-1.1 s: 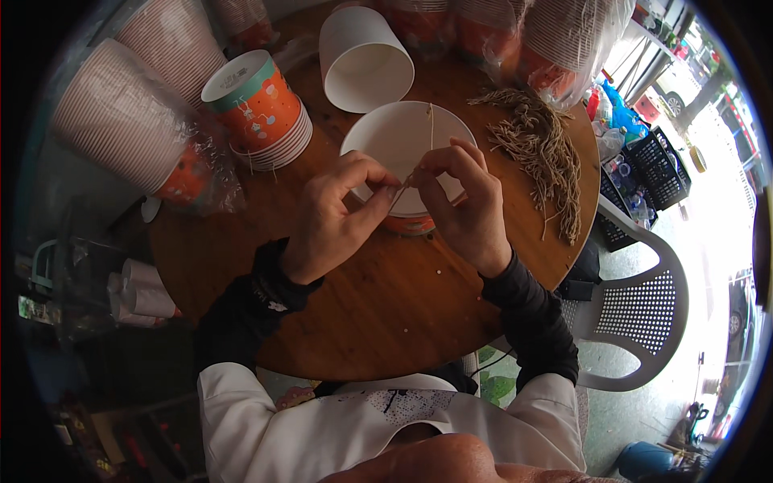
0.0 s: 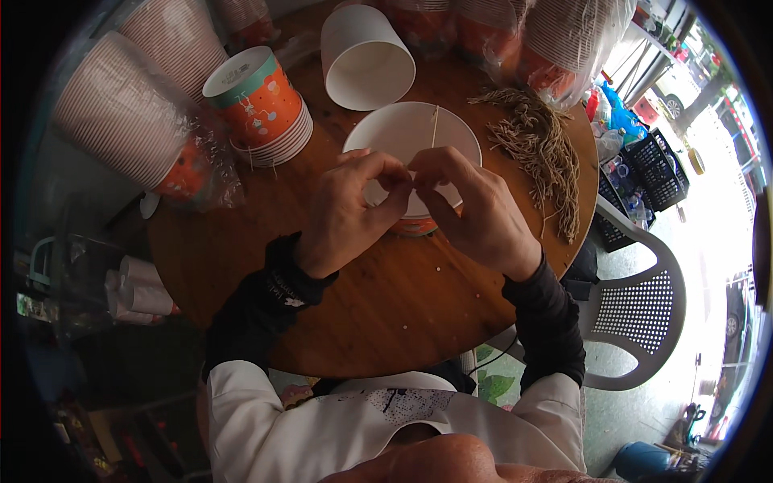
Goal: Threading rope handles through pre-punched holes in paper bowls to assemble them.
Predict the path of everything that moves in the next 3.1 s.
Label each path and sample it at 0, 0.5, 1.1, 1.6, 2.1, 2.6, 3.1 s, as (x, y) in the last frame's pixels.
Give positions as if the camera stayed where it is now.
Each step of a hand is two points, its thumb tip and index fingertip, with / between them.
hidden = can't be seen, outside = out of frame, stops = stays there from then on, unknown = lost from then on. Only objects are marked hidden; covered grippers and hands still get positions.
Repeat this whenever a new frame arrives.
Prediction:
orange and teal paper bowl: (412, 163) (409, 161) (419, 158) (263, 55) (248, 89) stops
tan rope handle: (425, 163) (431, 190) (436, 214) hidden hidden hidden hidden
left hand: (409, 187)/(408, 174) (387, 207)/(384, 204) (381, 195)/(380, 188) (224, 117)/(226, 109) (204, 114)/(200, 107) (231, 96)/(223, 79) (339, 100)/(322, 78)
right hand: (426, 188)/(426, 173) (497, 118)/(497, 108) (463, 243)/(457, 213) (463, 223)/(458, 201) (465, 206)/(458, 186) (440, 115)/(436, 101) (414, 79)/(421, 73)

